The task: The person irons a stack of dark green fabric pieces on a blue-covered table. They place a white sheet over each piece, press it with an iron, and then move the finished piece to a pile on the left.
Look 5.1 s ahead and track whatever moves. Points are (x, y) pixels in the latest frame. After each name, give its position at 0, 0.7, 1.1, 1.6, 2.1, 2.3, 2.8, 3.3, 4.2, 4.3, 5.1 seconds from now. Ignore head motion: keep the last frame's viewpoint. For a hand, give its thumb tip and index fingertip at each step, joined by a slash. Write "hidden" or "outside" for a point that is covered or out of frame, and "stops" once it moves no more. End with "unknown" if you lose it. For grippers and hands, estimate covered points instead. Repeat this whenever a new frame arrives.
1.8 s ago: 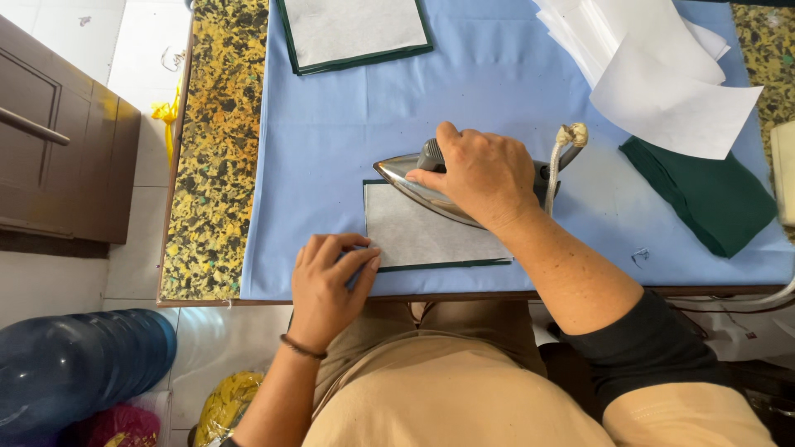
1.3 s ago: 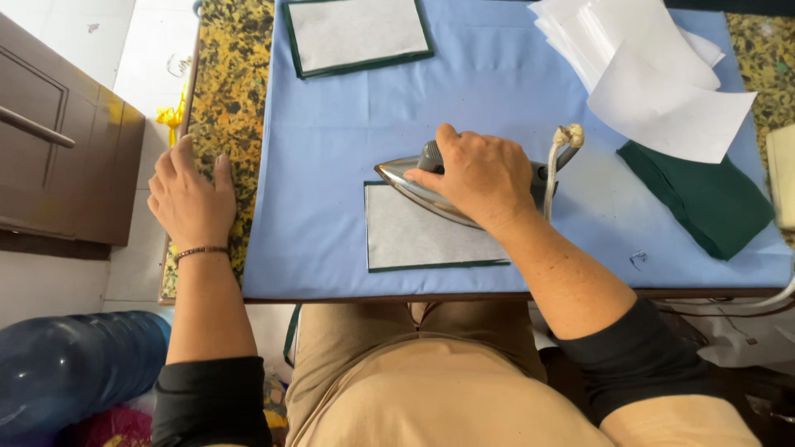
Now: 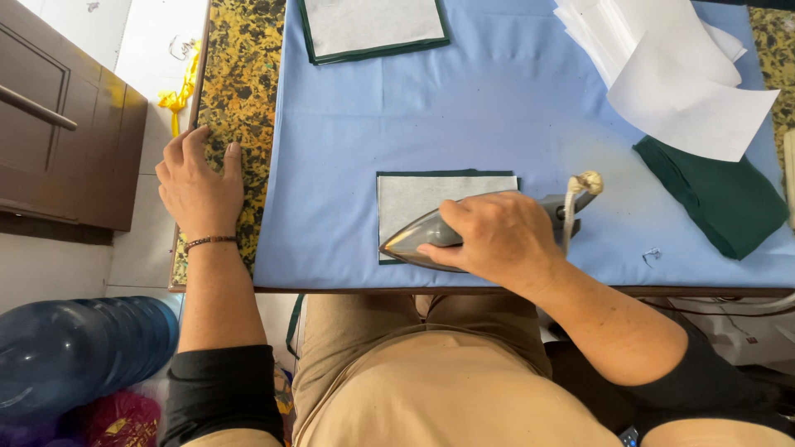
gray clothes iron: (475, 233) (428, 212) (445, 194) (514, 132) stops
white interfacing sheet: (689, 106) (689, 106) (689, 106) (689, 106) (689, 106) (689, 106) (686, 99) (689, 31) (678, 37) stops
dark green fabric piece: (717, 196) (717, 196) (717, 196) (717, 196) (717, 196) (717, 196) (717, 196) (717, 196) (715, 175) (717, 171) (716, 162)
left hand: (234, 147)/(204, 134) (367, 264)/(373, 254) (393, 267)/(392, 255) (399, 253)/(400, 249) (400, 250)/(399, 247) (396, 249)/(395, 250) (394, 246)/(395, 247) (392, 247)/(393, 248) (391, 244)/(394, 243) (389, 244)/(393, 244) (387, 244)/(391, 237)
right hand: (427, 251)/(459, 228) (373, 223)/(407, 200) (399, 194)/(435, 174) (466, 130)/(503, 80) (706, 166)/(712, 172) (669, 178)/(689, 170) (711, 140)/(741, 136) (695, 72)/(711, 61) (690, 156)/(679, 161) (702, 153)/(692, 156) (761, 158)/(762, 161)

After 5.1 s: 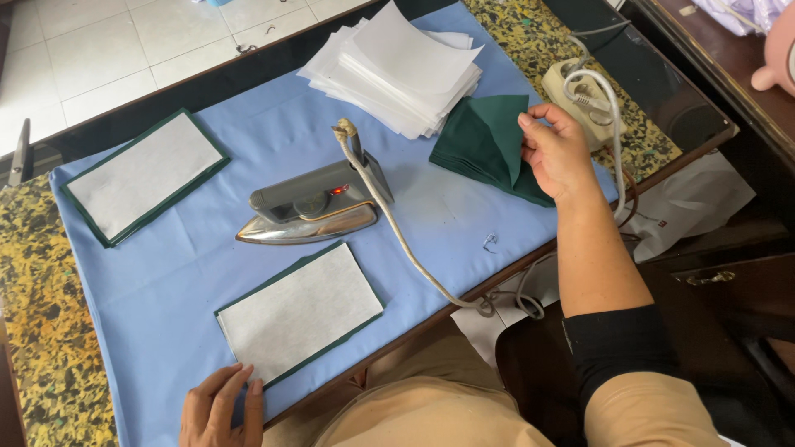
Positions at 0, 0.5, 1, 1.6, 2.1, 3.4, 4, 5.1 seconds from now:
white interfacing sheet: (412, 52) (412, 52) (412, 52) (412, 52) (412, 52) (408, 50) (477, 142) (306, 310)
dark green fabric piece: (497, 137) (445, 327) (312, 385) (284, 322) (291, 319) (306, 347) stops
left hand: (253, 375)/(250, 368) (322, 384)/(308, 324) (239, 399)/(242, 393) (235, 352)/(189, 323) (249, 359)/(221, 332) (238, 355)/(235, 350) (249, 352)/(235, 331) (247, 358)/(246, 343)
right hand: (522, 119)/(525, 120) (447, 255)/(441, 246) (405, 357)/(408, 338) (352, 274)/(348, 242) (358, 270)/(354, 257) (468, 99)/(463, 100) (487, 182)/(455, 176) (349, 285)/(341, 263)

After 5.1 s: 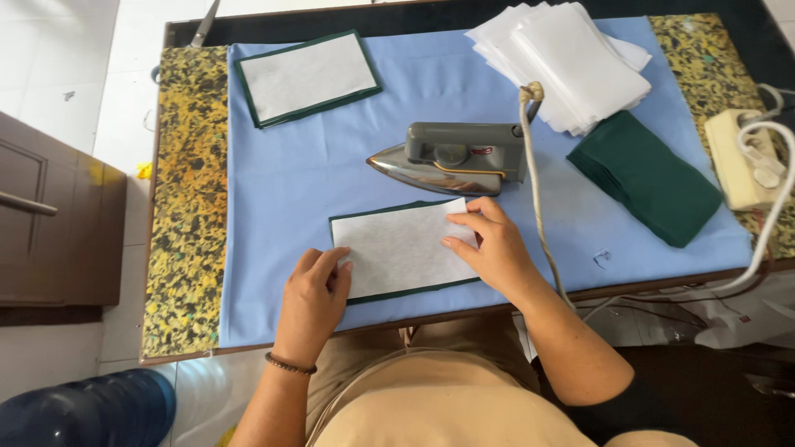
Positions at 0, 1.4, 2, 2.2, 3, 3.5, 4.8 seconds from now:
gray clothes iron: (451, 159) (430, 213) (392, 211) (387, 222) (384, 264) (405, 266) (460, 237)
left hand: (343, 267)/(345, 254) (341, 268)/(335, 252) (299, 252)/(253, 223) (181, 184)/(145, 170) (188, 177)/(168, 171) (256, 204)/(258, 189) (331, 242)/(329, 224)
right hand: (449, 242)/(450, 219) (382, 221)/(418, 202) (335, 216)/(370, 198) (333, 231)/(373, 218) (332, 281)/(372, 267) (355, 297)/(387, 275) (404, 241)/(451, 229)

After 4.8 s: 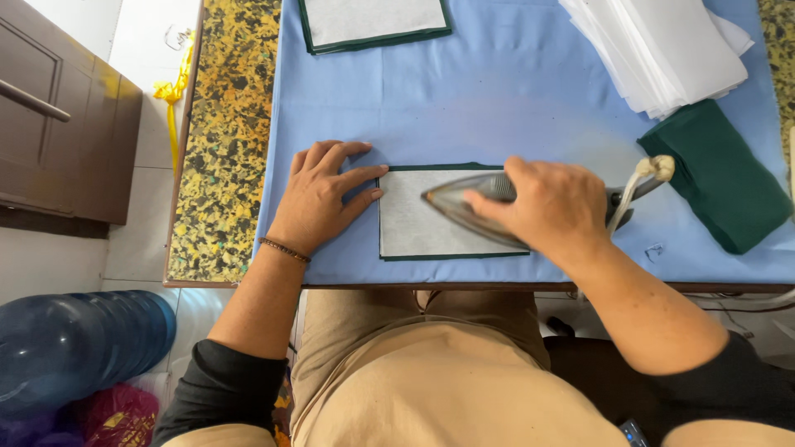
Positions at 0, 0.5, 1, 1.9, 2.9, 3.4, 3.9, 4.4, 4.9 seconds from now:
gray clothes iron: (519, 206) (522, 185) (503, 183) (430, 211) (456, 236) (488, 233) (530, 204) (535, 180) (451, 178)
left hand: (381, 191)/(381, 171) (380, 189)/(381, 171) (373, 185)/(376, 161) (308, 145)/(290, 108) (373, 186)/(373, 184) (373, 185)/(375, 184) (373, 185)/(375, 184) (373, 181)/(374, 180) (320, 147)/(316, 121)
right hand: (465, 200)/(519, 195) (468, 170)/(523, 167) (450, 168)/(496, 162) (376, 216)/(414, 199) (404, 255)/(441, 236) (440, 243)/(487, 237) (472, 185)/(531, 183) (483, 166)/(532, 157) (395, 169)/(438, 162)

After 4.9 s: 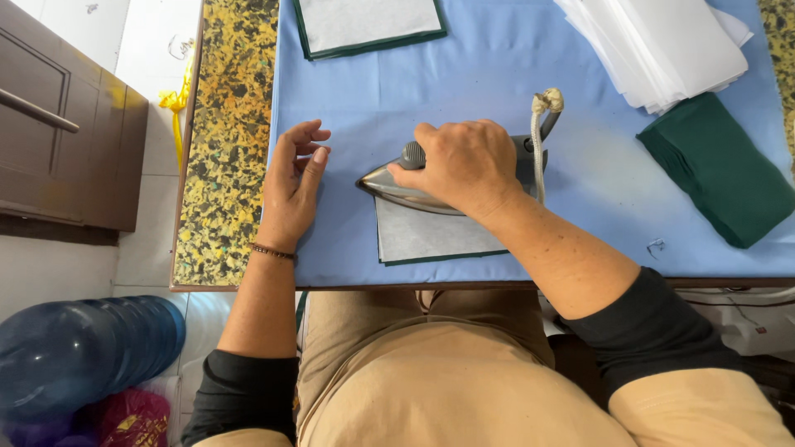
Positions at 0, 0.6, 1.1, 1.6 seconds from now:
gray clothes iron: (450, 176) (432, 207) (465, 179) (538, 160)
white interfacing sheet: (437, 227) (437, 227) (437, 227) (454, 230)
dark green fabric piece: (445, 257) (445, 257) (445, 257) (434, 182)
left hand: (320, 149)/(315, 123) (323, 151)/(332, 136) (387, 243)/(365, 199) (388, 219)/(373, 203)
right hand: (394, 168)/(437, 160) (377, 208)/(416, 195) (411, 170)/(455, 159) (482, 135)/(533, 133)

